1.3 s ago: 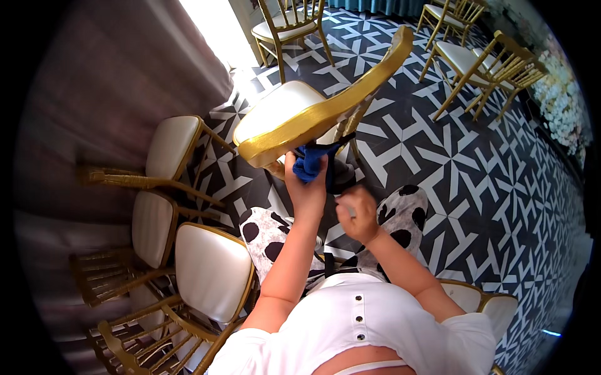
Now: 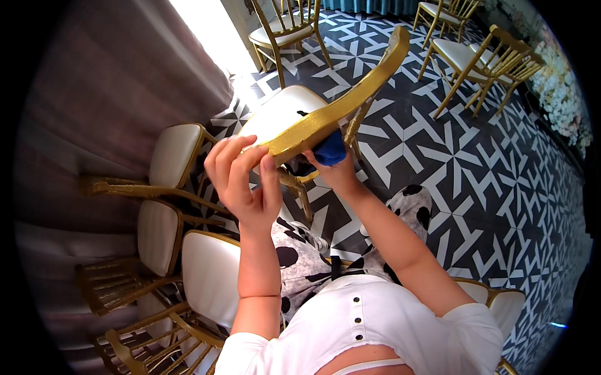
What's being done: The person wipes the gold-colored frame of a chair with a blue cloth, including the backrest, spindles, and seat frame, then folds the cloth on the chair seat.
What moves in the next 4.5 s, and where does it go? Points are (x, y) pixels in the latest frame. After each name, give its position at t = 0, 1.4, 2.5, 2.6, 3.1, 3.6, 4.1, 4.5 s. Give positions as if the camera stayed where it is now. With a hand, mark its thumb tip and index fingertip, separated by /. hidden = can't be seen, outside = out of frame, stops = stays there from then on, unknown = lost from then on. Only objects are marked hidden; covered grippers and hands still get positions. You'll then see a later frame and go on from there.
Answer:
blue and grey cloth: (324, 151) (323, 173) (332, 178) (333, 178) (331, 168) (343, 182) (333, 181) (362, 151)
gold chair with white seat: (299, 131) (292, 133) (297, 145) (295, 144) (296, 134) stops
left hand: (267, 151)/(264, 149) (273, 144)/(272, 133) (271, 147)/(266, 127) (274, 168)/(257, 149) (317, 190)/(311, 169) stops
right hand: (299, 158)/(311, 135) (322, 186)/(326, 165) (326, 181)/(325, 165) (327, 185)/(325, 170) (327, 177)/(325, 157) (333, 187)/(335, 173) (333, 189)/(328, 169) (344, 146)/(356, 132)

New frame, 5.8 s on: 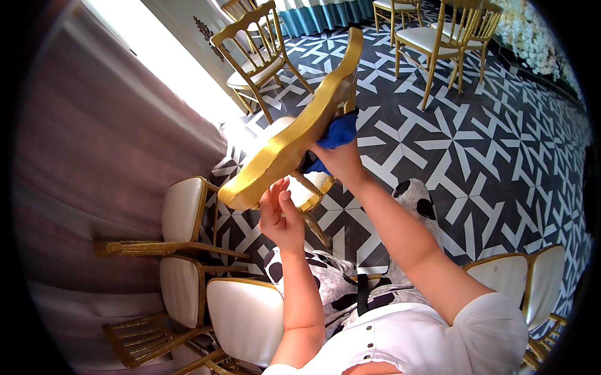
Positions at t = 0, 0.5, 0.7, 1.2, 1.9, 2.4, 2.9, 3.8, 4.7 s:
blue and grey cloth: (336, 134) (338, 164) (328, 176) (327, 191) (346, 165) (392, 97) (285, 112) (308, 135) (301, 164)
gold chair with white seat: (295, 159) (283, 168) (292, 162) (296, 158) (291, 160) (294, 153) (272, 157) (262, 170) (250, 172)
left hand: (282, 192)/(270, 179) (270, 208)/(266, 198) (263, 226)/(260, 210) (269, 170)/(271, 150) (279, 162)/(273, 144) (289, 152)/(275, 146) (214, 173)/(215, 166) (219, 170)/(216, 165) (223, 168)/(223, 161)
right hand: (301, 140)/(312, 125) (308, 161)/(320, 141) (303, 172)/(311, 176) (309, 187)/(312, 177) (353, 139)/(344, 136) (391, 84)/(395, 68) (272, 138)/(265, 111) (305, 125)/(294, 112) (298, 178)/(287, 176)

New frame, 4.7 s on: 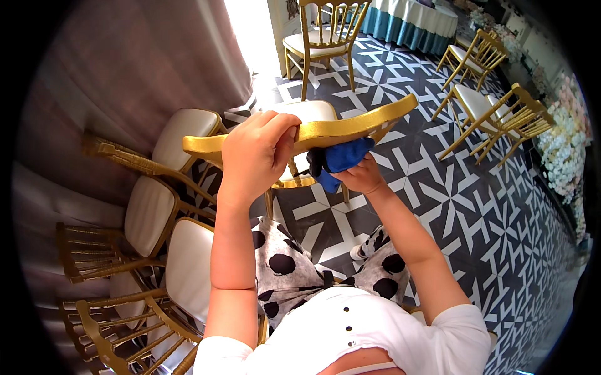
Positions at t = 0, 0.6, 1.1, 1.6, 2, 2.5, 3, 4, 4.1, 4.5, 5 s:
blue and grey cloth: (338, 157) (356, 154) (370, 153) (325, 150) (401, 124) (372, 147) (343, 191) (292, 161) (291, 160) (290, 165) (292, 172)
gold chair with white seat: (299, 143) (304, 142) (308, 140) (316, 137) (323, 141) (321, 142) (295, 151) (277, 149) (275, 148) (276, 147) (276, 152)
left hand: (288, 131)/(295, 126) (289, 132)/(294, 126) (283, 131)/(293, 125) (277, 131)/(290, 124) (277, 131)/(290, 124) (281, 127)/(295, 120) (315, 203)/(325, 194) (303, 162)/(286, 153) (308, 158)/(292, 152) (308, 162)/(293, 157) (306, 168)/(300, 166)
right hand: (328, 168)/(321, 161) (344, 159)/(344, 146) (342, 148)/(370, 132) (305, 161)/(301, 146) (397, 110)/(414, 97) (373, 138)/(380, 131) (355, 195)/(347, 164) (335, 115)/(326, 110) (334, 115)/(326, 112) (329, 116)/(327, 113) (314, 133)/(323, 116)

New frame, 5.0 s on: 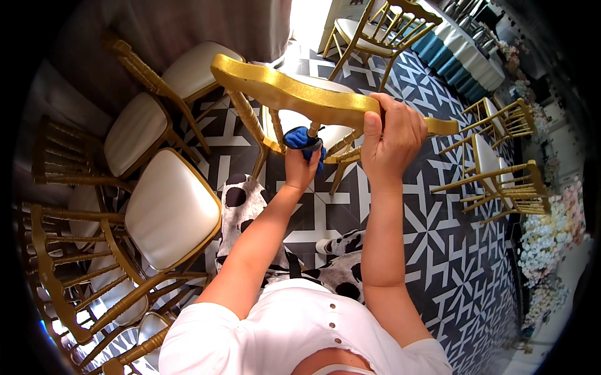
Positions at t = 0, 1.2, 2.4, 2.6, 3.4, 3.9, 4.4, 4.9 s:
blue and grey cloth: (303, 142) (298, 154) (299, 165) (300, 169) (315, 182) (288, 174) (292, 172) (302, 171)
gold chair with white seat: (304, 112) (316, 115) (315, 114) (314, 114) (317, 117) (315, 116) (314, 116) (319, 116)
left hand: (319, 143)/(314, 139) (307, 160)/(305, 152) (304, 170)/(298, 150) (300, 174)/(295, 152) (318, 180)/(309, 162) (301, 174)/(310, 157) (306, 173)/(312, 153) (301, 184)/(308, 160)

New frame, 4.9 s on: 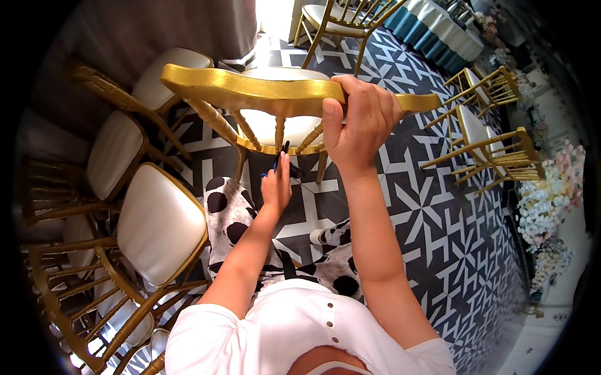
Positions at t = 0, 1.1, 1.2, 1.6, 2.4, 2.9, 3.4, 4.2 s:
blue and grey cloth: (280, 166) (321, 130) (324, 130) (312, 138) (308, 142) (299, 153) (265, 176) (309, 165)
left hand: (281, 179)/(284, 153) (334, 135)/(327, 121) (331, 137)/(326, 122) (322, 141)/(316, 133) (317, 145)/(314, 130) (300, 157)/(300, 143) (278, 173)/(286, 150) (306, 154)/(295, 135)
right hand: (318, 96)/(334, 82) (381, 128)/(388, 117) (373, 128)/(381, 120) (359, 117)/(359, 117) stops

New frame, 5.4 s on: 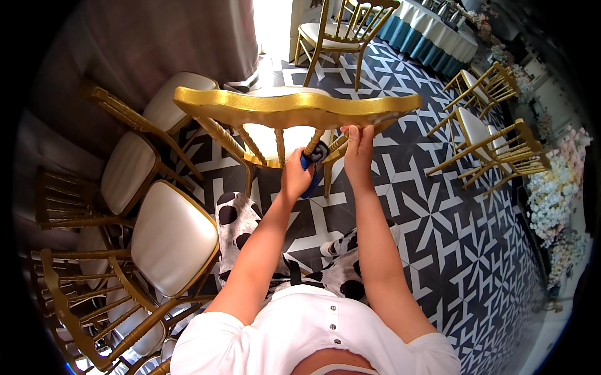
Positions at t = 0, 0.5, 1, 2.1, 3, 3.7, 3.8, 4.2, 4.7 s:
blue and grey cloth: (313, 160) (309, 170) (317, 181) (349, 137) (349, 145) (318, 168) (319, 168) (336, 161) (326, 160)
gold chair with white seat: (286, 125) (288, 124) (292, 124) (318, 125) (290, 125) (288, 122) (289, 122) (298, 128) (297, 126)
left hand: (312, 163)/(307, 148) (306, 170)/(301, 156) (317, 170)/(314, 162) (316, 143)/(332, 135) (309, 150)/(318, 135) (305, 154)/(314, 138) (304, 154)/(314, 138) (305, 150)/(313, 134) (306, 147)/(309, 135)
right hand: (353, 126)/(350, 127) (353, 127)/(349, 128) (337, 179)/(345, 162) (340, 126)/(366, 122) (346, 129)/(366, 123) (317, 164)/(327, 160) (320, 168)/(327, 163) (337, 170)/(340, 163) (317, 170)/(325, 157)

